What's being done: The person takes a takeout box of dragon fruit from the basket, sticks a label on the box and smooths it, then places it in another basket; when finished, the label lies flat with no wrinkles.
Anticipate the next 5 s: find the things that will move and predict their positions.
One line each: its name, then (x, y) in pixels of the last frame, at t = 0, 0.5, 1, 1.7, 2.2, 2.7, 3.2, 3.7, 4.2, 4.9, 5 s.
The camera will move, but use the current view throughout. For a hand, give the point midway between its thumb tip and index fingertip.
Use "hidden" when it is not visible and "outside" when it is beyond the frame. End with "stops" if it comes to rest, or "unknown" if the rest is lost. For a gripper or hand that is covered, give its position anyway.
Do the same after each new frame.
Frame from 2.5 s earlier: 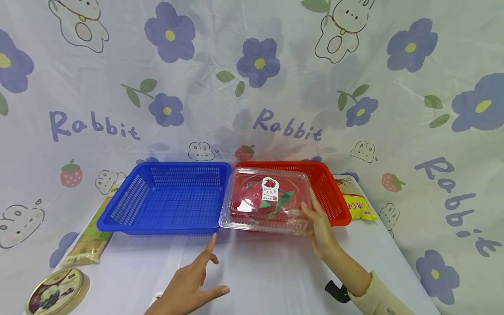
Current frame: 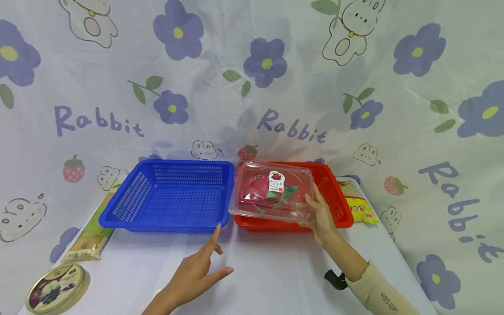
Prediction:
left hand: (220, 249) (222, 245) (222, 245) (224, 245) (225, 243) (226, 242) (227, 235) (230, 230) (235, 226) (237, 223) (237, 222)

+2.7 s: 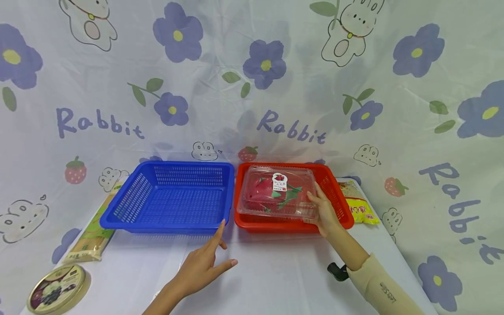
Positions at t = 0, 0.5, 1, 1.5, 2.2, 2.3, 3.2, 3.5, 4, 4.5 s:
left hand: (225, 243) (227, 236) (230, 231) (234, 227) (236, 224) (236, 223) stops

